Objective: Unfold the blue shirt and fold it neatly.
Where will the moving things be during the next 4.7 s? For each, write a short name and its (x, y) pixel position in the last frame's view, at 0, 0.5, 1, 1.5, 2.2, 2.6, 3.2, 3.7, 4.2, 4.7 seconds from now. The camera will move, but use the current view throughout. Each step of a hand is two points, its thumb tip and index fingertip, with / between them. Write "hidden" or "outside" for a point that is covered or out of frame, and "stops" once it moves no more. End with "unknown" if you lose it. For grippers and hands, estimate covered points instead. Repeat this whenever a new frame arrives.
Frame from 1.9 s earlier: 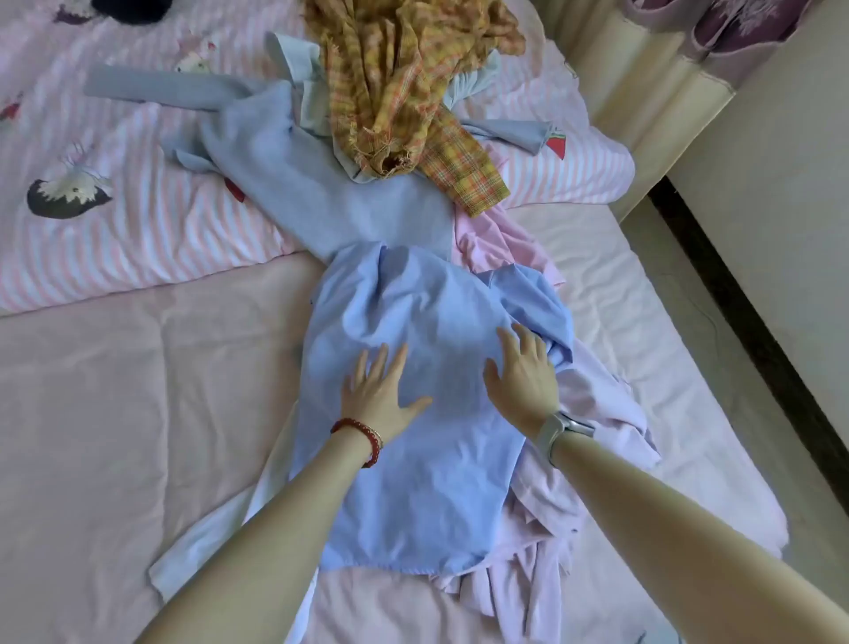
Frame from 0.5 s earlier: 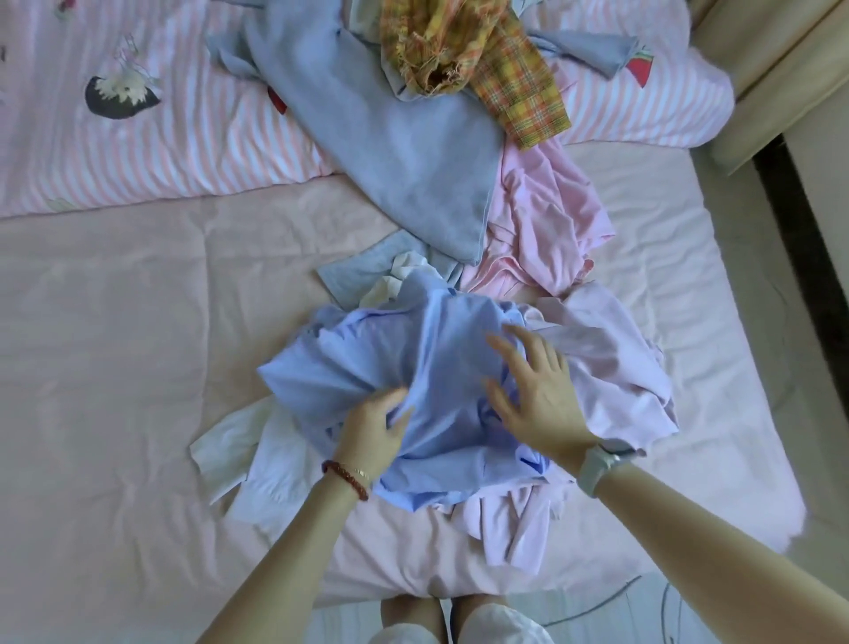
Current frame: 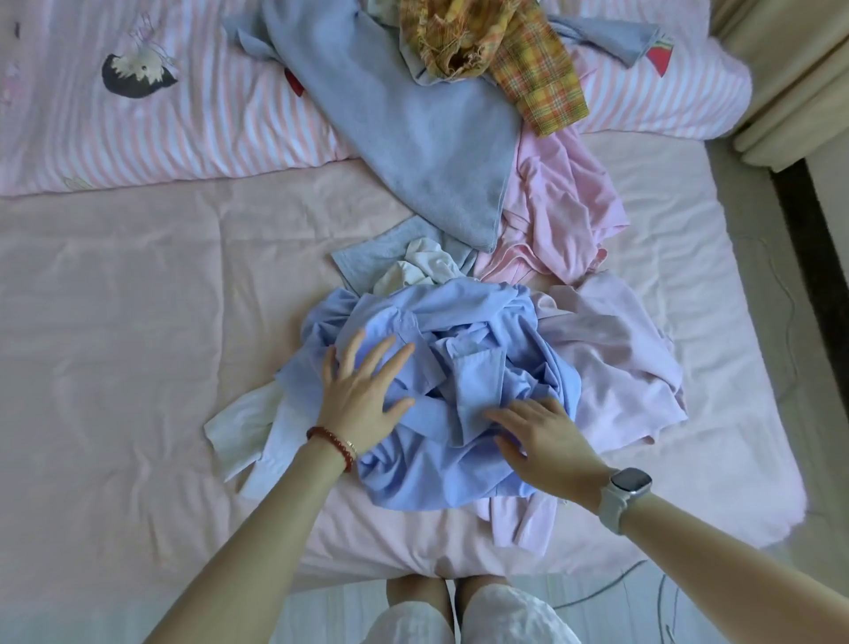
blue button-up shirt: (438, 392) (433, 394) hidden outside (630, 188) hidden (786, 257) hidden hidden outside
left hand: (408, 391)/(404, 354) (368, 392)/(349, 410) unknown
right hand: (501, 436)/(487, 420) (476, 390)/(476, 384) unknown

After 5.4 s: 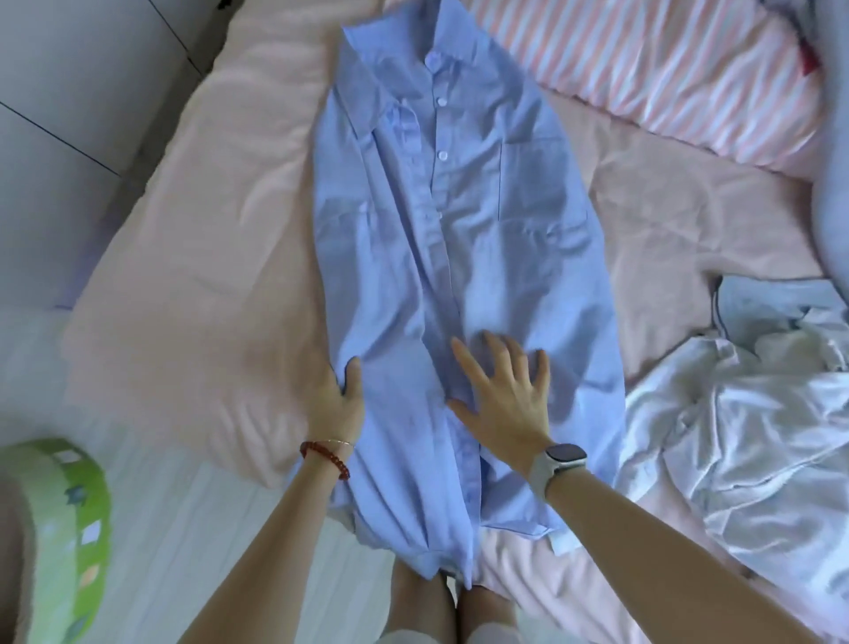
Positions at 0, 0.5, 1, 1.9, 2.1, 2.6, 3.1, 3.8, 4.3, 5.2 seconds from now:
blue button-up shirt: (458, 292) (432, 294) (430, 290) (457, 284) (472, 291) (490, 288) (519, 257) (612, 245) (474, 309) (470, 322)
left hand: (351, 350)/(320, 340) (380, 385)/(358, 346) (364, 359)/(363, 346) (510, 327)/(504, 344) (495, 318)/(500, 330) (638, 282)/(634, 231) (693, 277)/(689, 243) (779, 286)/(780, 258) (471, 389)/(439, 365) (470, 444)/(458, 468)
right hand: (454, 403)/(463, 344) (437, 397)/(440, 369) (447, 435)/(429, 411) (549, 380)/(546, 382) (579, 373)/(597, 394) (824, 323)/outside (779, 309)/(824, 273) outside (605, 414)/(595, 383) (683, 456)/(694, 473)

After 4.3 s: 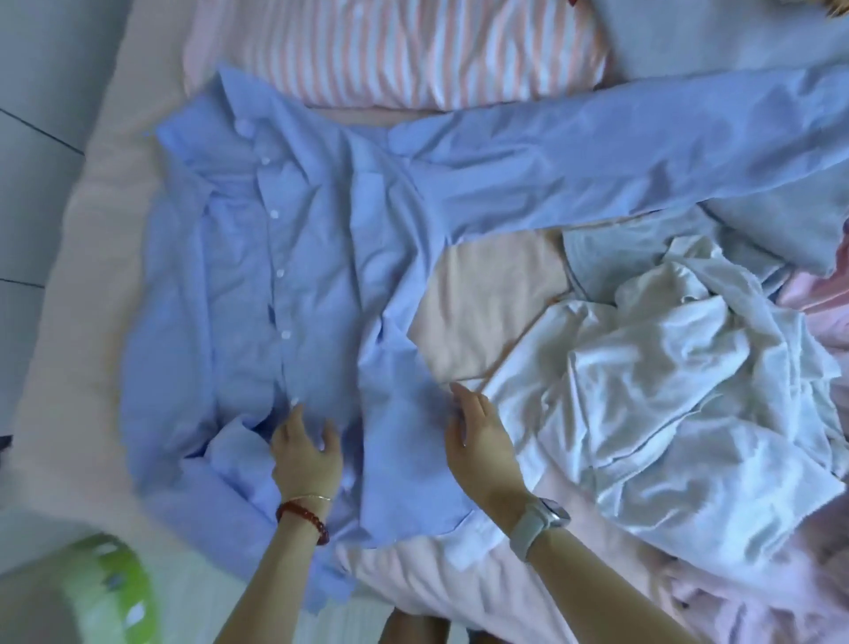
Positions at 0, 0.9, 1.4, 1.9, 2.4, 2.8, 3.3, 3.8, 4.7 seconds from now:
blue button-up shirt: (299, 345) (277, 363) (292, 366) (291, 368) (276, 371) (253, 388) (261, 388) (281, 381) (261, 412)
left hand: (329, 420)/(300, 404) (309, 481)/(298, 509) (327, 525)/(319, 536) (260, 538)/(205, 541) (172, 535)/(165, 559) (83, 575)/(79, 567) (252, 526)/(247, 534) (245, 511)/(232, 522) (145, 563)/(166, 586)
right hand: (451, 416)/(448, 384) (529, 443)/(542, 460) (570, 466)/(574, 451) (425, 562)/(421, 517) (264, 482)/(281, 481) (300, 492)/(292, 505) (309, 499)/(300, 515) (377, 513)/(386, 543) (366, 540)/(366, 557)

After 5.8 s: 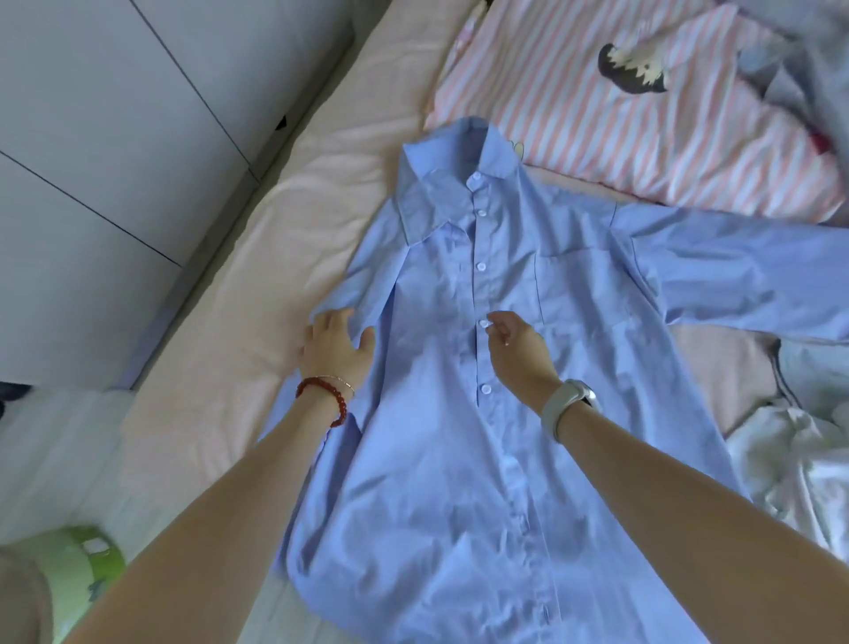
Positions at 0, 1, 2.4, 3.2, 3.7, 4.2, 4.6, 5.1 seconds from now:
blue button-up shirt: (491, 425) (481, 337) (481, 371) (481, 364) (459, 379) (385, 385) (371, 386) (497, 407)
left hand: (365, 325)/(346, 309) (435, 140)/(433, 147) (277, 250)/(273, 260) (225, 370)/(219, 376) (239, 455)/(230, 480) (108, 400)/(100, 412) (150, 327)/(161, 354) (437, 290)/(427, 290)
right hand: (495, 326)/(485, 313) (473, 159)/(470, 175) (432, 324)/(443, 300) (379, 357)/(386, 339) (319, 497)/(297, 483) (182, 495)/(184, 517) (326, 372)/(321, 383) (590, 407)/(598, 421)

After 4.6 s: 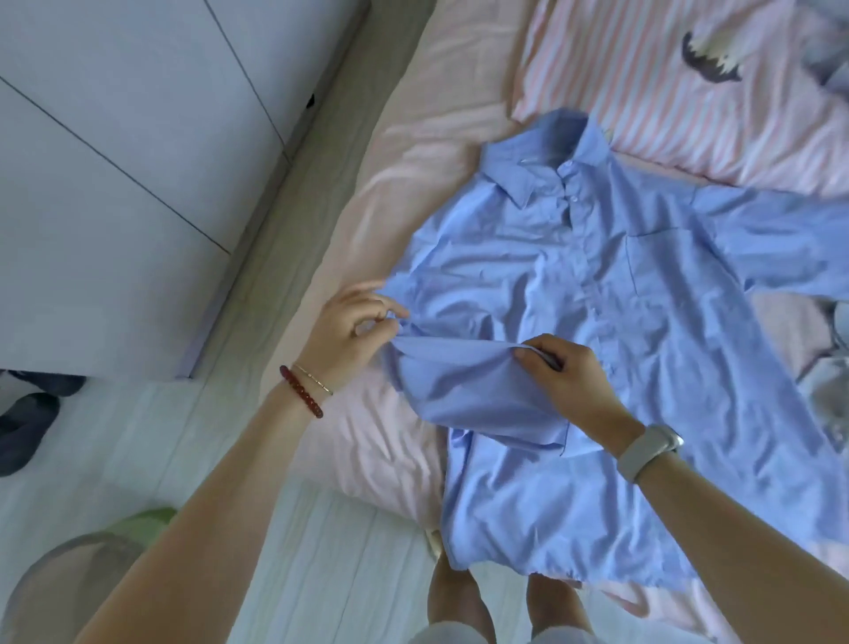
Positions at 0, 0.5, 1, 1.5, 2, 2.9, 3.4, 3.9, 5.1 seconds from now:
blue button-up shirt: (590, 359) (640, 370) (647, 361) (650, 350) (690, 313) (747, 357) (638, 356) (614, 347) (595, 342)
left hand: (399, 319)/(390, 342) (580, 274)/(567, 274) (662, 324)/(634, 297) (733, 308)/(718, 269) (821, 321)/(809, 289) (706, 257)/(701, 286) (574, 375)/(575, 395) (554, 399)/(530, 375) (501, 236)/(484, 223)
right hand: (517, 350)/(513, 359) (719, 366)/(726, 377) (780, 348)/(769, 319) outside outside (792, 334)/(756, 327) (682, 408)/(651, 392) (664, 394)/(642, 378) (626, 216)/(609, 211)

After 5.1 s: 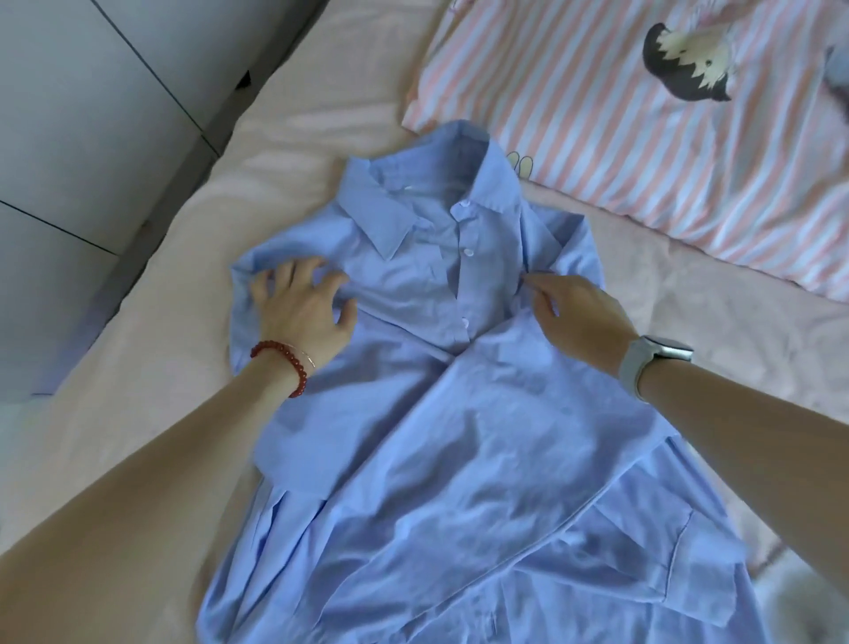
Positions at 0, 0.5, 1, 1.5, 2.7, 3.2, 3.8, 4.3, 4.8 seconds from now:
blue button-up shirt: (464, 471) (465, 435) (466, 483) (500, 634) (495, 601) (490, 598) (494, 601) (492, 592) (491, 617)
left hand: (350, 298)/(340, 272) (366, 182)/(340, 177) (384, 263)/(362, 271) (366, 640)/(397, 622) (237, 419)/(224, 400) (295, 410)/(282, 408) (254, 428)/(254, 428) (299, 425)/(299, 392) (275, 443)/(261, 449)
right hand: (536, 286)/(521, 272) (497, 182)/(500, 150) (547, 244)/(559, 234) (626, 571)/(628, 560) (598, 396)/(602, 354) (594, 386)/(610, 378) (646, 407)/(614, 362) (622, 382)/(611, 360) (670, 405)/(673, 400)

